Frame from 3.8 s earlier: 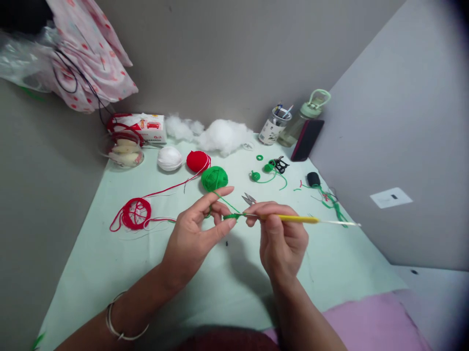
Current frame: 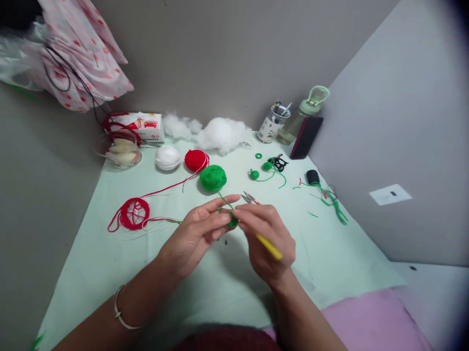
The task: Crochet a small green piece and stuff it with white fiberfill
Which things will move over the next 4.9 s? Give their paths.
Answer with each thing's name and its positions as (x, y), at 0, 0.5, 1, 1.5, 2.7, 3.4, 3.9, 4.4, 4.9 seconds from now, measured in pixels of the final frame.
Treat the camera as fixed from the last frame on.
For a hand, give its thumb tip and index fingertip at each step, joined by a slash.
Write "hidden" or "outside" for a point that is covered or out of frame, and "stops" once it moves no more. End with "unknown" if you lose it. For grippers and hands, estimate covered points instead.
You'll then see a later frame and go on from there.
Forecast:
yellow-handled crochet hook: (267, 246) (278, 203) (248, 260) (278, 235) (293, 237) (286, 214) (292, 218) (281, 203) (247, 261)
small green crochet piece: (232, 221) (233, 219) (223, 215) (230, 216) (228, 215) (228, 217) (225, 212) (234, 219) (230, 215)
left hand: (234, 209)/(239, 196) (235, 215)/(238, 196) (240, 219)/(236, 196) (238, 214)/(235, 192) (232, 216)/(234, 194) (233, 210)/(235, 190) (233, 207)/(237, 194) (236, 217)/(239, 199) (236, 214)/(236, 195)
right hand: (245, 221)/(234, 215) (266, 202)/(252, 207) (239, 228)/(225, 219) (243, 220)/(232, 214) (256, 227)/(245, 219) (265, 211)/(251, 211) (262, 212)/(253, 209) (269, 202)/(254, 207) (238, 226)/(224, 218)

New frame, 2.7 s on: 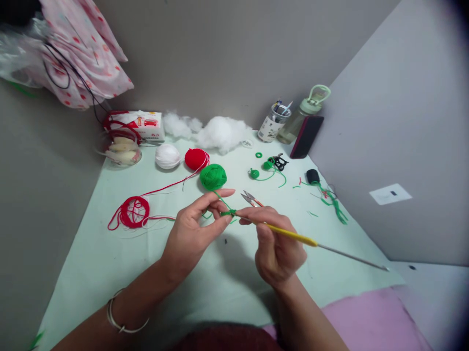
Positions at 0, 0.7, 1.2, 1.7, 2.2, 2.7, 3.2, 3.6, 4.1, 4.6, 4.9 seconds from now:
yellow-handled crochet hook: (292, 235) (286, 213) (292, 217) (281, 202) (247, 259) (272, 240) (277, 215) (283, 204) (289, 231) (250, 256) (277, 211)
left hand: (232, 214)/(234, 193) (233, 208)/(234, 189) (233, 206)/(236, 193) (236, 215)/(239, 197) (236, 212)/(236, 194) (235, 210)/(233, 190) (239, 215)/(242, 198) (236, 216)/(238, 196) stops
right hand: (256, 226)/(245, 217) (265, 210)/(251, 209) (262, 211)/(253, 208) (269, 201)/(254, 205) (238, 224)/(224, 216) (240, 221)/(228, 214) (252, 210)/(242, 209) (268, 203)/(252, 207) (257, 219)/(245, 210) (238, 225)/(227, 215) (256, 208)/(243, 208)

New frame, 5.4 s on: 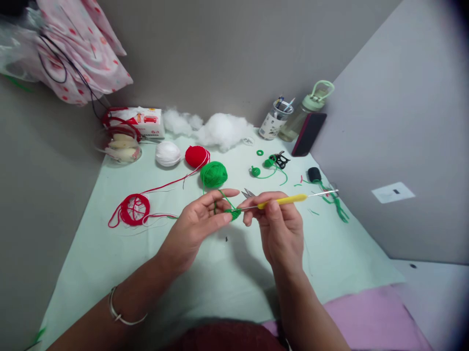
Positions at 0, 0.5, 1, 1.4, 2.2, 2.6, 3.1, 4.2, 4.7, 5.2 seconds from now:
yellow-handled crochet hook: (284, 200) (278, 196) (281, 200) (292, 212) (283, 217) (286, 207) (281, 210) (280, 199) (290, 212) (294, 208)
small green crochet piece: (233, 214) (231, 218) (235, 214) (229, 212) (235, 214) (230, 212) (233, 214) (234, 216) (227, 212) (226, 207)
left hand: (236, 212)/(237, 192) (235, 215)/(240, 191) (235, 213)/(239, 192) (234, 212)/(236, 189) (240, 211)/(238, 189) (231, 205)/(238, 191) (238, 210)/(236, 186) (237, 216)/(240, 196) (228, 216)/(237, 196) (230, 204)/(236, 188)
right hand: (270, 198)/(255, 203) (271, 193)/(257, 202) (269, 197)/(255, 203) (267, 208)/(252, 208) (249, 213)/(238, 205) (266, 202)/(253, 203) (256, 207)/(245, 206) (269, 198)/(254, 203) (267, 209)/(250, 209) (271, 205)/(254, 203)

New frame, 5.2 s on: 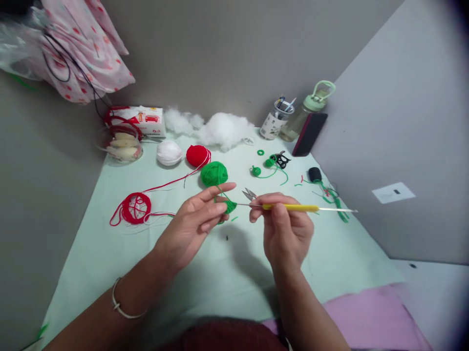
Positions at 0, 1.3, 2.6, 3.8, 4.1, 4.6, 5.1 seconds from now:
yellow-handled crochet hook: (294, 207) (285, 223) (279, 206) (281, 216) (296, 218) (282, 199) (260, 254)
small green crochet piece: (227, 206) (226, 210) (235, 213) (232, 211) (226, 207) (232, 213) (231, 210)
left hand: (231, 202)/(236, 187) (231, 211)/(234, 191) (239, 213)/(241, 191) (237, 207)/(236, 188) (229, 200)/(236, 191) (236, 211)/(237, 191) (238, 209)/(238, 190)
right hand: (272, 204)/(255, 202) (253, 215)/(239, 208) (257, 202)/(247, 201) (249, 212)/(237, 205) (263, 210)/(253, 203) (268, 198)/(253, 202) (241, 222)/(229, 214)

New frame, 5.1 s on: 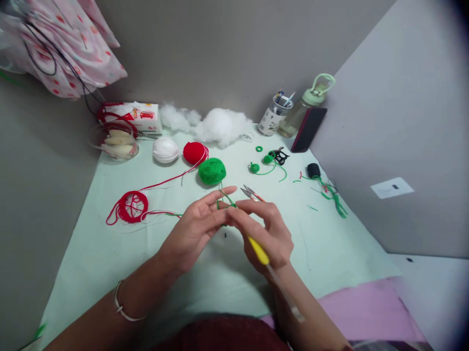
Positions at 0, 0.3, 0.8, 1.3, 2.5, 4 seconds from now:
yellow-handled crochet hook: (259, 252) (280, 206) (292, 201) (282, 196) (286, 202) (272, 231)
right hand: (239, 219)/(227, 212) (258, 201)/(245, 201) (270, 198)/(256, 198) (268, 194)/(252, 200) (265, 199)/(253, 199) (247, 214)/(236, 205)

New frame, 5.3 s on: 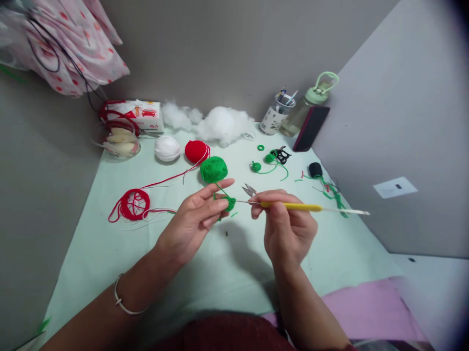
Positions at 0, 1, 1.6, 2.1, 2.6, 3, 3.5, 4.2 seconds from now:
yellow-handled crochet hook: (295, 206) (279, 193) (287, 196) (289, 216) (291, 219) (259, 252) (285, 201) (281, 200)
left hand: (231, 198)/(234, 183) (238, 207)/(240, 190) (232, 205)/(234, 189) (230, 205)/(233, 191) (232, 201)/(225, 178) (232, 200)/(232, 183) (231, 201)/(229, 178) (231, 201)/(233, 182)
right hand: (267, 204)/(252, 199) (264, 191)/(252, 195) (270, 194)/(254, 197) (258, 211)/(244, 205) (260, 212)/(247, 205) (239, 220)/(228, 210) (266, 200)/(251, 201) (260, 198)/(248, 198)

